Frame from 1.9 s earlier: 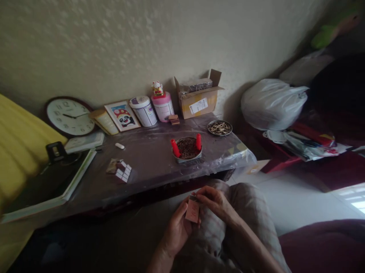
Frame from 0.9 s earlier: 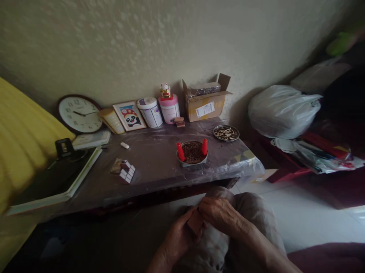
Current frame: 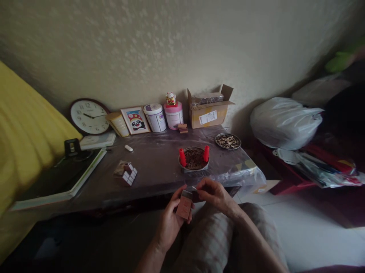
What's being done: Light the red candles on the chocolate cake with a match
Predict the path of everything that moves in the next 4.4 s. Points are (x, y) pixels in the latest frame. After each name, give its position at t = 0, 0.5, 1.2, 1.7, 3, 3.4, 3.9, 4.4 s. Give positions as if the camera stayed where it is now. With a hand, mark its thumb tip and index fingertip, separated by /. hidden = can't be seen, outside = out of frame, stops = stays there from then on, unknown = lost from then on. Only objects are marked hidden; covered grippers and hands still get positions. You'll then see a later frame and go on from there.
small brown matchbox: (185, 206) (179, 200) (179, 202) (183, 201) (183, 196) (188, 198) (184, 192) (179, 188)
wooden matchstick: (195, 188) (192, 190) (191, 190) (187, 187) hidden hidden (198, 183) hidden
left hand: (179, 198)/(184, 186) (174, 190)/(181, 183) (178, 190)/(182, 185) (183, 187)/(186, 191) (182, 187)/(185, 188) (186, 196)/(191, 188) (179, 195)/(184, 186) (176, 189)/(180, 182)
right hand: (197, 191)/(199, 191) (195, 193)/(193, 192) (197, 190)/(195, 191) (195, 190)/(189, 193) (191, 202)/(184, 198) (196, 194)/(195, 190) (201, 186)/(200, 183) (192, 189)/(187, 185)

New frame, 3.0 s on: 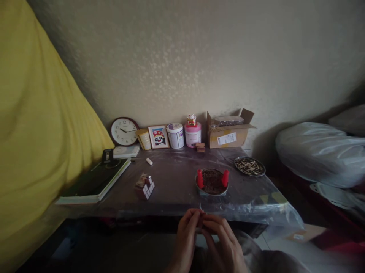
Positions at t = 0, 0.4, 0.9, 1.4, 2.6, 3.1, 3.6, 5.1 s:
small brown matchbox: (199, 223) (205, 226) (200, 219) (196, 213) (195, 212) (196, 212) (198, 213) (196, 211)
wooden matchstick: hidden hidden (216, 211) hidden hidden (207, 206) (214, 204) (214, 197)
left hand: (199, 213)/(201, 215) (203, 224)/(208, 215) (196, 221)/(201, 211) (194, 213)/(198, 207) (193, 213)/(197, 208) (195, 213)/(197, 207) stops
right hand: (207, 232)/(201, 226) (214, 224)/(212, 219) (220, 215)/(218, 211) (211, 218)/(205, 212) (210, 213)/(206, 210) (212, 210)/(210, 208) (223, 204)/(222, 204) (223, 201)/(219, 199)

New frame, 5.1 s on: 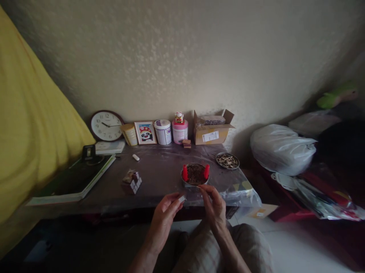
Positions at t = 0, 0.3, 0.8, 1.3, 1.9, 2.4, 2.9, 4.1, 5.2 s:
small brown matchbox: (181, 199) (183, 199) (183, 198) (181, 198) (185, 198) (179, 197) (174, 198) (173, 198) (171, 198)
wooden matchstick: (197, 187) (193, 192) (196, 194) (198, 187) (190, 196) (200, 186) (199, 185) (197, 181) (194, 169)
left hand: (180, 198)/(182, 194) (180, 199)/(183, 194) (182, 198)/(183, 195) (179, 198)/(181, 195) (182, 198)/(183, 194) (176, 197)/(177, 195) (172, 197)/(175, 194) (170, 198)/(173, 195) (168, 198)/(170, 196)
right hand: (203, 189)/(200, 188) (198, 194)/(196, 194) (201, 202)/(197, 200) (205, 190)/(202, 190) (196, 202)/(192, 201) (206, 190)/(203, 191) (204, 187)/(202, 188) (200, 183)/(197, 182) (199, 173)/(199, 172)

